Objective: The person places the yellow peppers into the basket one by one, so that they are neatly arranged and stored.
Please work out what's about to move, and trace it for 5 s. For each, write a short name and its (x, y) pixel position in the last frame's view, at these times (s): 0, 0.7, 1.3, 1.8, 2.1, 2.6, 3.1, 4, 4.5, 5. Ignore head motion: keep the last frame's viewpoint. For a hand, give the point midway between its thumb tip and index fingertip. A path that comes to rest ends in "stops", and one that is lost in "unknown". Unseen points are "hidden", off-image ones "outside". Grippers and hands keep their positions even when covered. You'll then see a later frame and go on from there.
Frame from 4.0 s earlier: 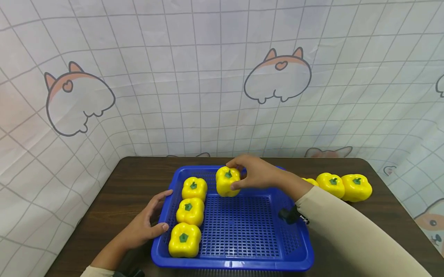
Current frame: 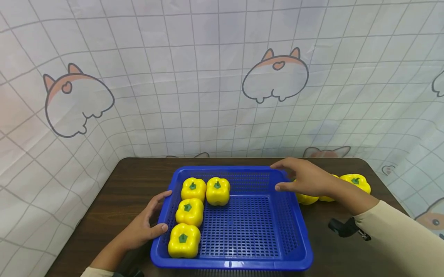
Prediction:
yellow bell pepper: (356, 185) (356, 185) (356, 185) (356, 185) (356, 185) (356, 185) (354, 187) (357, 182) (357, 171) (342, 163)
right hand: (271, 176) (295, 175) (317, 175) (331, 176) (336, 175) (345, 178) (346, 181) (355, 176) (356, 166) (343, 158)

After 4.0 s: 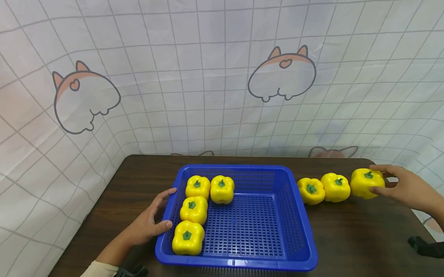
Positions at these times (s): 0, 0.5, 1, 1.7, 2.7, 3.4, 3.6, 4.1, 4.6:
yellow bell pepper: (367, 183) (367, 171) (353, 163) (323, 164) (292, 171) (265, 179) (259, 181) (245, 184) (234, 192)
right hand: (362, 177) (363, 166) (350, 158) (324, 160) (289, 168) (265, 175) (260, 177) (246, 179) (236, 186)

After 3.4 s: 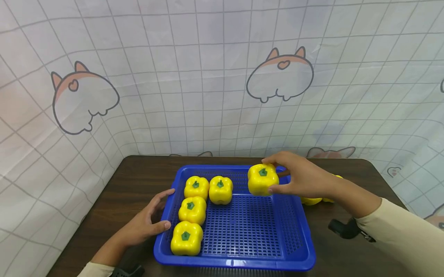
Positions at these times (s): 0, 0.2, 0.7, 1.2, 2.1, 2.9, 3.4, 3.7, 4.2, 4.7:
yellow bell pepper: (263, 179) (258, 182) (244, 185) (233, 192) (221, 205) (220, 209) (220, 211) stops
right hand: (263, 175) (258, 177) (245, 179) (234, 186) (221, 198) (220, 205) (219, 207) (220, 207) (223, 201) (236, 193)

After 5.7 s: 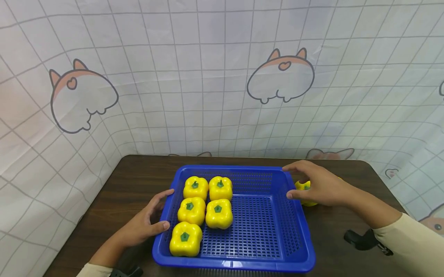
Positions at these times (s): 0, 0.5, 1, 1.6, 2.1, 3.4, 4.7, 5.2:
yellow bell pepper: (332, 188) (332, 188) (332, 188) (332, 188) (332, 188) (337, 185) (325, 173) (311, 177)
right hand: (282, 180) (301, 178) (318, 178) (328, 179) (327, 182) (335, 180) (327, 171) (313, 176)

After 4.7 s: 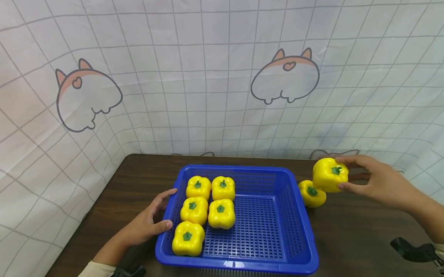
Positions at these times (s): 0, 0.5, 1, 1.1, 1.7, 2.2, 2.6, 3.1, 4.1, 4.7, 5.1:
yellow bell pepper: (330, 175) (316, 179) (303, 186) (302, 187) (287, 200) (273, 212) (266, 218) (256, 226) (233, 239) (225, 240) (221, 240)
right hand: (332, 173) (318, 177) (305, 183) (303, 184) (289, 197) (275, 209) (267, 214) (257, 222) (234, 234) (226, 234) (223, 234)

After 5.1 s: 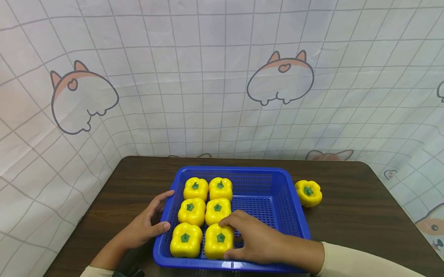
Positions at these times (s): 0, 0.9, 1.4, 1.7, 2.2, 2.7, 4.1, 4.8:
yellow bell pepper: (308, 193) (308, 193) (308, 193) (308, 193) (308, 193) (308, 193) (309, 194) (315, 182)
right hand: (221, 235) (222, 234) (242, 222) (259, 211) (290, 190) (308, 184) (306, 189) (313, 179)

